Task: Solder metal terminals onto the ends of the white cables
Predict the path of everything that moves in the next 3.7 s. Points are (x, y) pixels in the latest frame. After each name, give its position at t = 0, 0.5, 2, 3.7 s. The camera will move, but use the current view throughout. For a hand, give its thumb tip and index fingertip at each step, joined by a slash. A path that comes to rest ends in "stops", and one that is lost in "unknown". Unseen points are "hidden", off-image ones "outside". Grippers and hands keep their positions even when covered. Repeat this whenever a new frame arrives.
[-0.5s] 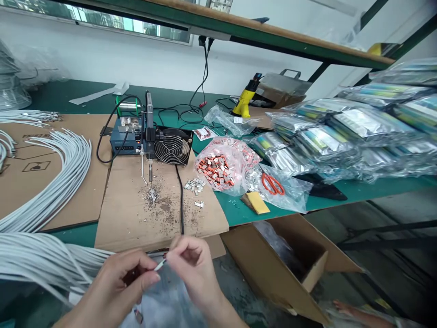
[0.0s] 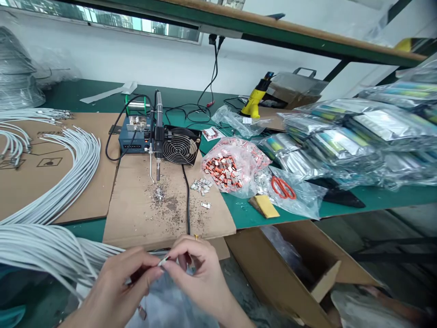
left hand: (161, 267)/(164, 274) (161, 257)/(161, 270) (163, 256)/(166, 265) unknown
right hand: (160, 261)/(164, 268) (170, 252)/(167, 265) (159, 257)/(165, 257) (160, 267)/(161, 252)

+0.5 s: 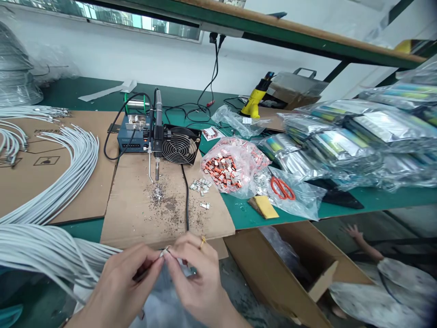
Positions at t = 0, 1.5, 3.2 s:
right hand: (168, 253)/(166, 266) (158, 258)/(164, 258) (158, 269)/(160, 253)

